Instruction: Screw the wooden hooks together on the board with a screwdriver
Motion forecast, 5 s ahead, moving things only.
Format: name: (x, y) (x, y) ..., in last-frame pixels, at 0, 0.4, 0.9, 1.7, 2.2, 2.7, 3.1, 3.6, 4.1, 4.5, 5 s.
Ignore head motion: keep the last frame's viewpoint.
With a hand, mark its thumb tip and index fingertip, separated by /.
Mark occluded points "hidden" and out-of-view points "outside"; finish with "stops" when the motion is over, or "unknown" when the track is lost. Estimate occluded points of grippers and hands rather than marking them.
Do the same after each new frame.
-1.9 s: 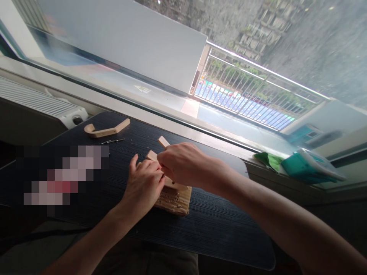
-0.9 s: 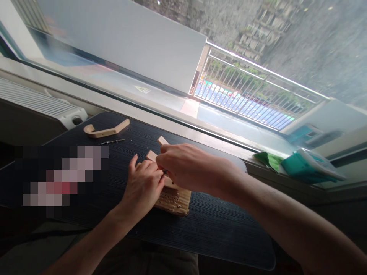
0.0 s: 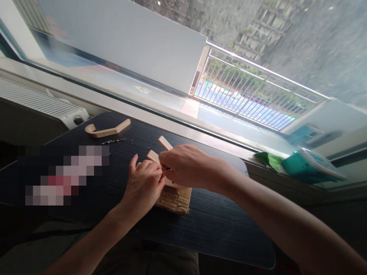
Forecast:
right hand: (169, 168)/(168, 172) (170, 168)/(170, 173) (172, 167)/(169, 170) (167, 168)/(169, 168) (169, 168)/(170, 168) (171, 165)/(172, 168) (170, 167)/(171, 171) (174, 168)/(172, 172) (177, 169)/(172, 172) (171, 169)/(174, 174) (170, 170)/(171, 173)

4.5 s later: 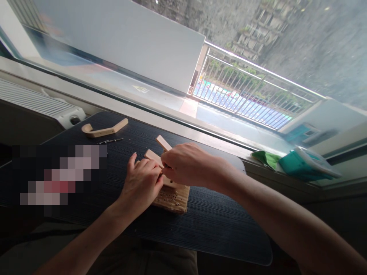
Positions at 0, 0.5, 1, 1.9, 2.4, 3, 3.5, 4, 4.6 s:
right hand: (168, 168)/(171, 172) (168, 168)/(168, 171) (170, 166)/(169, 171) (168, 167)/(170, 172) (164, 167)/(164, 173) (166, 167)/(164, 174) (169, 165)/(165, 169) (166, 167)/(171, 167) (172, 167)/(177, 169)

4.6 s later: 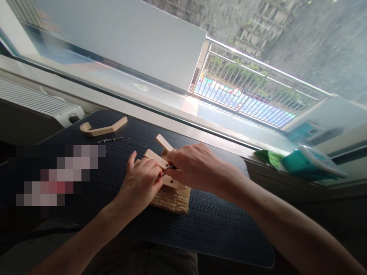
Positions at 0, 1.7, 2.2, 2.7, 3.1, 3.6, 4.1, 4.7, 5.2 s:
black-handled screwdriver: (171, 167) (194, 221) (192, 214) (191, 196) (202, 187) (192, 183) (197, 184) (190, 188) (191, 189)
curved wooden hook: (168, 181) (165, 197) (163, 195) (168, 176) (173, 176) (169, 175) (172, 177) (169, 182) (170, 181)
right hand: (171, 167)/(177, 170) (195, 213)/(188, 205) (194, 209)/(184, 197) (192, 192)/(185, 179) (194, 187)/(190, 178) (188, 185)/(185, 177) (193, 186)/(192, 173) (190, 190)/(187, 180) (191, 192)/(187, 180)

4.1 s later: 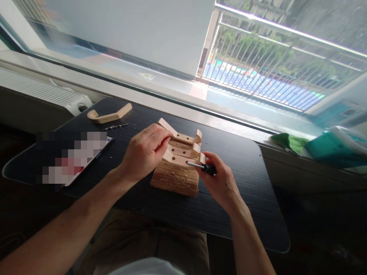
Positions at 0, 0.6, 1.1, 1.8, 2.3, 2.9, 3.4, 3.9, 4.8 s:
black-handled screwdriver: (204, 167) (197, 172) (197, 173) (197, 173) (195, 175) (194, 175) (195, 173) (199, 166) (199, 162)
left hand: (167, 139)/(173, 138) (166, 147)/(170, 147) (166, 148)/(170, 145) (164, 148)/(170, 147) (172, 160)/(173, 163) (171, 161)/(174, 165) (171, 161)/(173, 165) (173, 156)/(175, 159) (174, 158)/(175, 162)
right hand: (200, 169)/(198, 156) (196, 174)/(193, 164) (197, 176)/(193, 164) (197, 176)/(192, 166) (198, 177)/(193, 166) (199, 177)/(192, 167) (197, 176)/(192, 167) (195, 168)/(194, 165) (194, 166)/(195, 169)

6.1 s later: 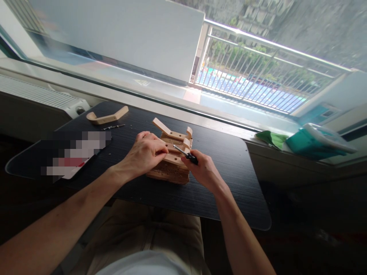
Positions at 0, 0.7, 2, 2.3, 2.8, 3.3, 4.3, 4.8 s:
black-handled screwdriver: (188, 156) (188, 157) (180, 150) (174, 147) (170, 144) (162, 142) stops
left hand: (165, 152)/(166, 155) (164, 154)/(167, 158) (161, 152)/(164, 149) (160, 152)/(163, 149) (161, 153)/(164, 149) (158, 153)/(163, 151) (162, 160)/(164, 156) (163, 157)/(164, 156)
right hand: (183, 158)/(187, 163) (183, 159)/(184, 161) (189, 151)/(183, 151) (180, 148)/(176, 151) (176, 143)/(176, 150) (165, 139)/(168, 147) stops

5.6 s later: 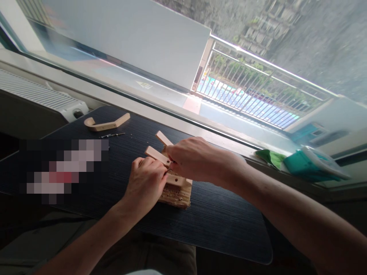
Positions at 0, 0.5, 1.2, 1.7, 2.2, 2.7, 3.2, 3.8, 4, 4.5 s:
right hand: (176, 163)/(176, 164) (176, 164)/(178, 168) (177, 164)/(175, 164) (175, 162)/(177, 165) (171, 162)/(170, 170) (173, 162)/(172, 170) (179, 164)/(171, 165) (177, 165)/(170, 167) stops

